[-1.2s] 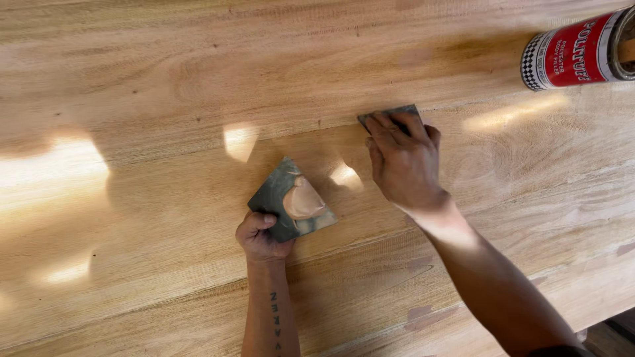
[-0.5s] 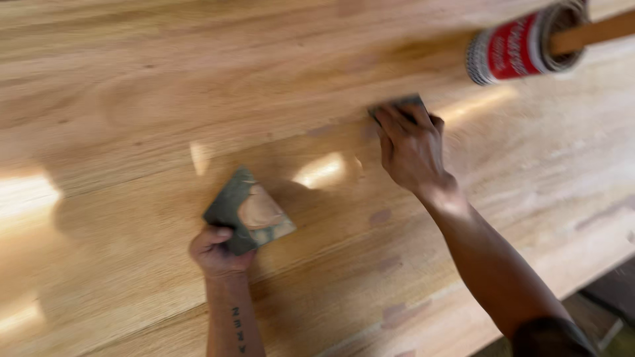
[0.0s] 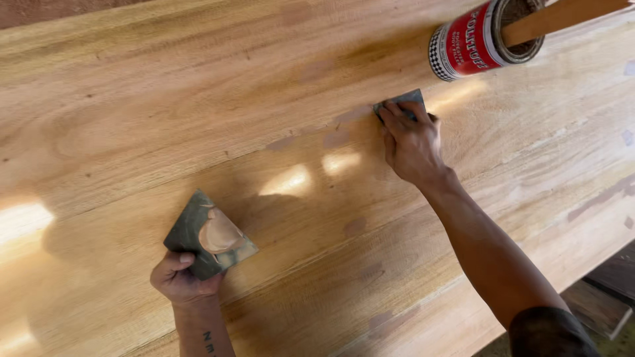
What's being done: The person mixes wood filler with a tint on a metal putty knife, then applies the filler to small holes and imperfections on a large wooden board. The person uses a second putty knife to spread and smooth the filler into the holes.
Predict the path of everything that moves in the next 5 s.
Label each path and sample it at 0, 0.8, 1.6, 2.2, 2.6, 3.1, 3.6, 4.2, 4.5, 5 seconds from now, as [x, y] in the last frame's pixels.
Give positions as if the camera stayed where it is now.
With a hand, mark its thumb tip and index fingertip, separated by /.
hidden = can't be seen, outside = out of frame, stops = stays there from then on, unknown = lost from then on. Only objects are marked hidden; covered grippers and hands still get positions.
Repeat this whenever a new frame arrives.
wide metal putty knife with a blob of filler: [207, 237] [239, 226] [244, 222] [217, 217] [193, 209] [278, 252] [370, 171] [398, 160] [395, 158] [388, 160]
small metal putty knife: [400, 106] [383, 104] [355, 122] [460, 148] [530, 165] [420, 104] [447, 86] [475, 76] [481, 77] [508, 73]
red and white filler can with a wooden stick: [483, 38] [483, 38] [483, 38] [483, 38] [483, 38] [431, 30] [435, 17] stops
left hand: [184, 259]/[190, 226] [215, 249]/[221, 213] [221, 247]/[231, 211] [192, 238]/[207, 197] [171, 235]/[184, 193] [271, 276]/[267, 241] [360, 193]/[353, 165] [386, 183]/[383, 151] [386, 179]/[383, 144] [380, 182]/[375, 149]
right hand: [389, 131]/[383, 114] [383, 102]/[381, 107] [345, 142]/[338, 129] [295, 161]/[306, 171] [569, 141]/[526, 121] [445, 69]/[418, 42] [429, 100]/[428, 87] [466, 93]/[460, 80] [467, 97]/[468, 79] [492, 85]/[493, 75]

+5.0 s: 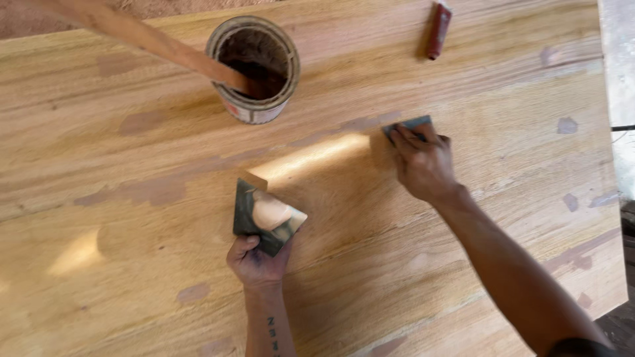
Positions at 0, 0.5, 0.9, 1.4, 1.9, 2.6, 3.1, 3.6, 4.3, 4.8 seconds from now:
wide metal putty knife with a blob of filler: [266, 217] [273, 219] [265, 224] [266, 223] [254, 222] outside [403, 238] [373, 151] [376, 158] [358, 165]
small metal putty knife: [408, 130] [333, 135] [319, 141] [373, 125] [332, 158] outside [482, 295] [474, 113] [499, 94] [526, 95]
left hand: [251, 243]/[252, 204] [258, 241]/[261, 207] [251, 246]/[251, 216] [248, 249]/[253, 211] [242, 243]/[250, 203] outside/[309, 346] [384, 247]/[381, 217] [358, 165]/[363, 138] [364, 172]/[364, 145] [350, 177]/[343, 152]
right hand: [391, 141]/[393, 131] [332, 139]/[336, 140] [307, 156]/[304, 147] [364, 150]/[354, 137] [312, 173]/[306, 160] outside [492, 297]/[475, 290] [469, 118]/[468, 112] [482, 105]/[482, 101] [505, 99]/[504, 95]

